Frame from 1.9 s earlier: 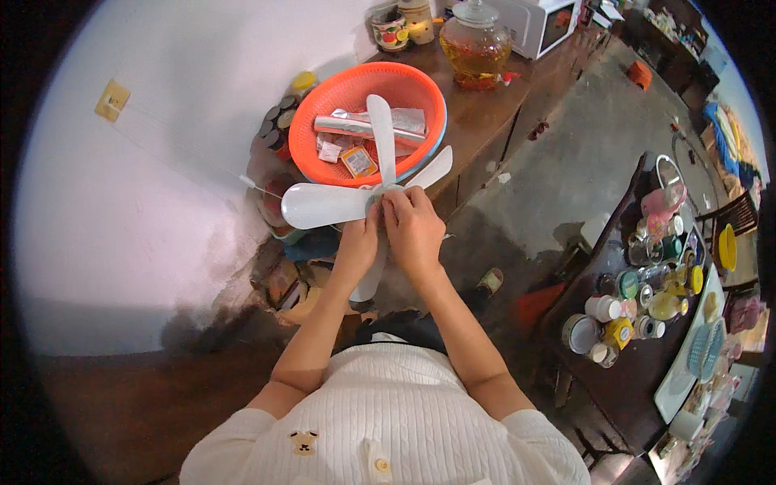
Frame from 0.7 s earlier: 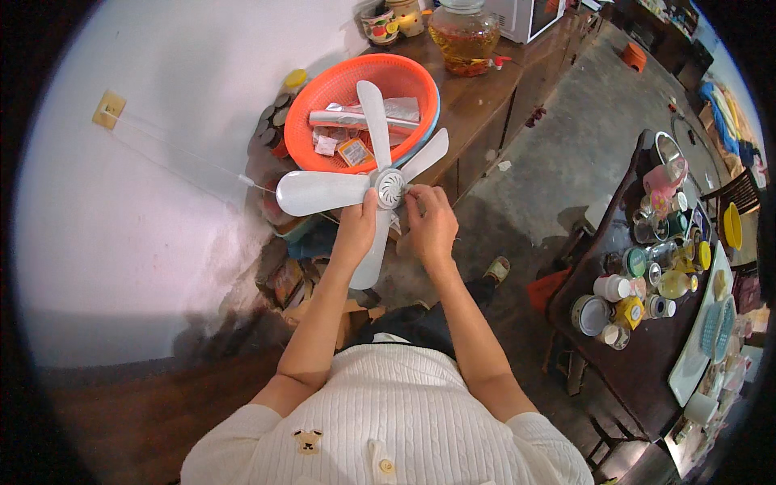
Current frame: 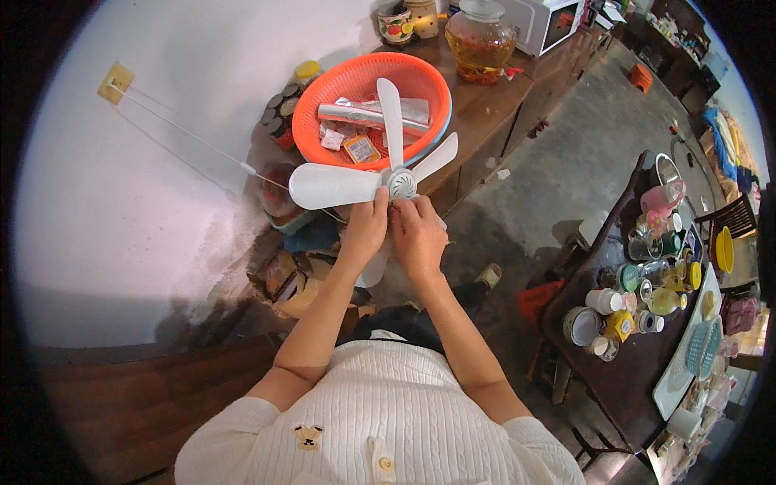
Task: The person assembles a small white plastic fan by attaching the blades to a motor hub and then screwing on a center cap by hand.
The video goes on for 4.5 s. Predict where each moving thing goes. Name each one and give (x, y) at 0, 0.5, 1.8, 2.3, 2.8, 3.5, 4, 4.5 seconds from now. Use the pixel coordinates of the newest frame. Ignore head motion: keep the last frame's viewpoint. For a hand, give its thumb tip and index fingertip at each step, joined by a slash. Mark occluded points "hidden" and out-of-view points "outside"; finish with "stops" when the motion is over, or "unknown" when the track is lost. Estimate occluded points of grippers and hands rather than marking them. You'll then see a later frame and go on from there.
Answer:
small grey-beige cloth: (408, 191) (400, 188) hidden (434, 181) (434, 180) (434, 179) (428, 204) hidden
right hand: (397, 209)/(398, 201) (406, 182)/(409, 175) (404, 203)/(407, 199) (426, 174)/(430, 172) (404, 200)/(405, 193) (426, 175)/(430, 172) (420, 198)/(425, 193) (402, 188)/(404, 183)

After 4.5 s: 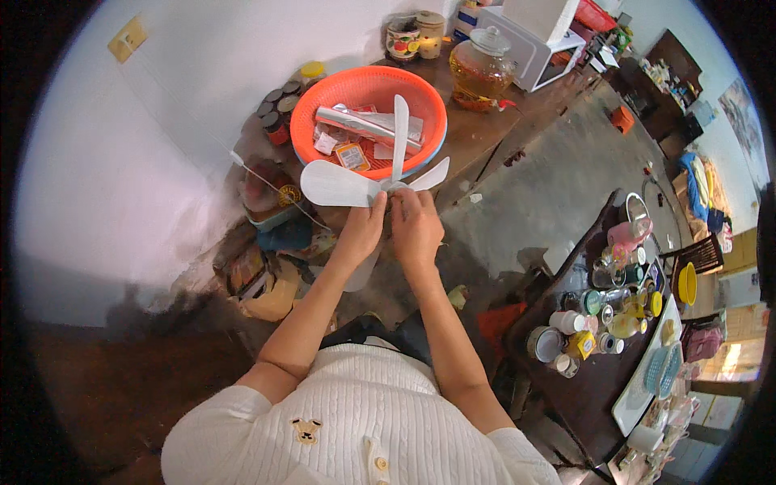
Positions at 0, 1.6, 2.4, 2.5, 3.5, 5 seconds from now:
small grey-beige cloth: hidden (409, 191) (415, 204) (413, 202) hidden (411, 254)
right hand: (396, 201)/(398, 195) (411, 193)/(413, 188) (416, 200)/(417, 196) (414, 198)/(415, 195) (386, 215)/(391, 211) (413, 231)/(417, 228)

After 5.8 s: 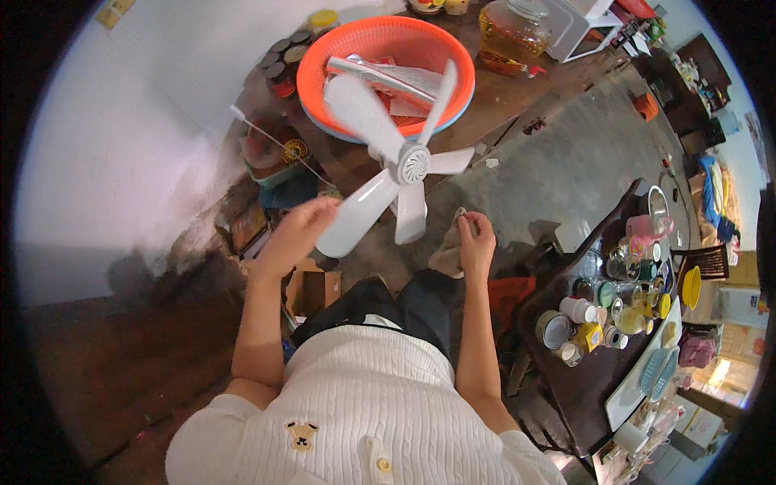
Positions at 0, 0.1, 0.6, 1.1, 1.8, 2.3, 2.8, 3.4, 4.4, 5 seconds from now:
small grey-beige cloth: (449, 252) (448, 256) (426, 244) (384, 218) (391, 198) (400, 195) (365, 235) (392, 197) (363, 231) (386, 199)
left hand: (327, 205)/(339, 208) (278, 182)/(316, 187) (360, 222)/(378, 218) (323, 219)/(363, 208) (324, 204)/(360, 201) (324, 207)/(361, 204) (326, 205)/(360, 201) stops
right hand: (462, 218)/(465, 215) (460, 223)/(463, 221) (432, 212)/(436, 204) (389, 225)/(390, 217) (397, 206)/(397, 196) (405, 197)/(406, 188) (371, 246)/(369, 236) (399, 199)/(400, 193) (373, 239)/(370, 232) (394, 210)/(391, 202)

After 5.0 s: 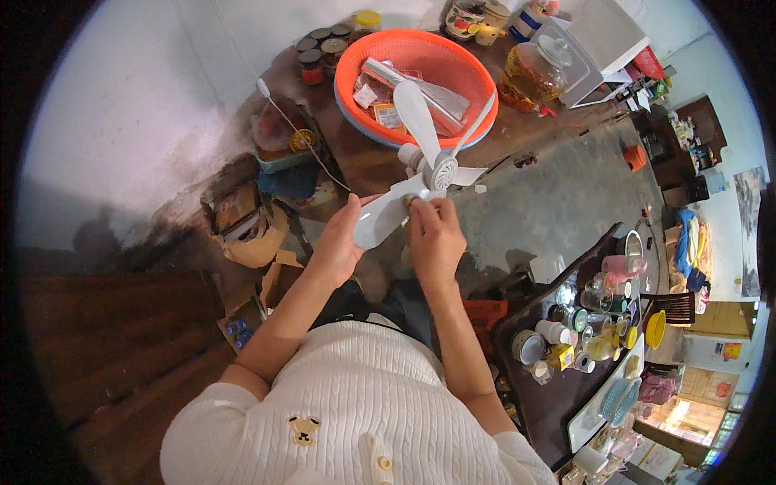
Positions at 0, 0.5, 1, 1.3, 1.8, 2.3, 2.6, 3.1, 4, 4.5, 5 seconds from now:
small grey-beige cloth: (410, 201) (420, 189) (368, 216) (397, 192) (391, 193) (381, 216) (416, 188) (373, 224) (389, 213) (381, 222) (422, 183)
left hand: (350, 192)/(381, 195) (352, 193)/(384, 196) (352, 193)/(381, 197) (353, 193)/(385, 194) (334, 187)/(383, 191) (340, 190)/(384, 195) (355, 194)/(386, 194) (351, 194)/(382, 196) (355, 196)/(386, 196) stops
right hand: (415, 213)/(414, 205) (420, 194)/(422, 187) (375, 223)/(375, 211) (406, 202)/(405, 194) (397, 210)/(397, 198) (391, 237)/(388, 218) (420, 202)/(420, 188) (385, 239)/(382, 226) (396, 228)/(394, 215) (387, 236)/(384, 225) (425, 192)/(426, 183)

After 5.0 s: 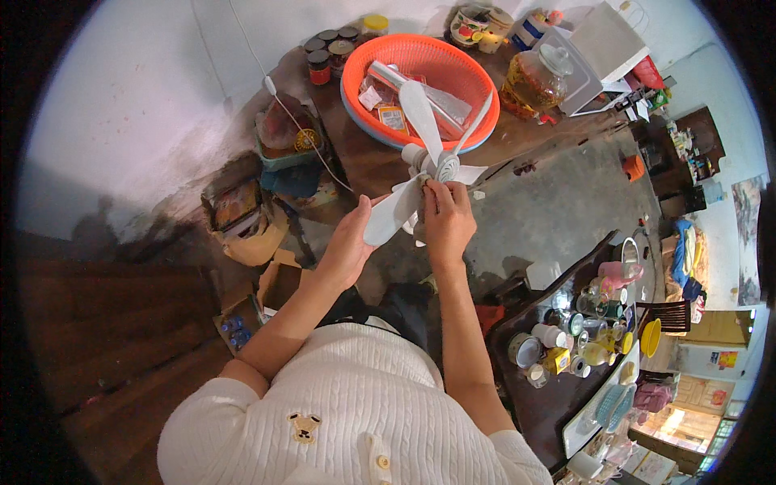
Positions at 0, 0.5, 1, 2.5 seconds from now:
small grey-beige cloth: (424, 183) (370, 229) (416, 187) (409, 197)
left hand: (362, 194)/(391, 196) (358, 192)/(388, 196) (347, 188)/(392, 192) (354, 193)/(385, 196)
right hand: (427, 192)/(429, 184) (378, 239)/(378, 230) (418, 195)/(420, 191) (412, 208)/(413, 201)

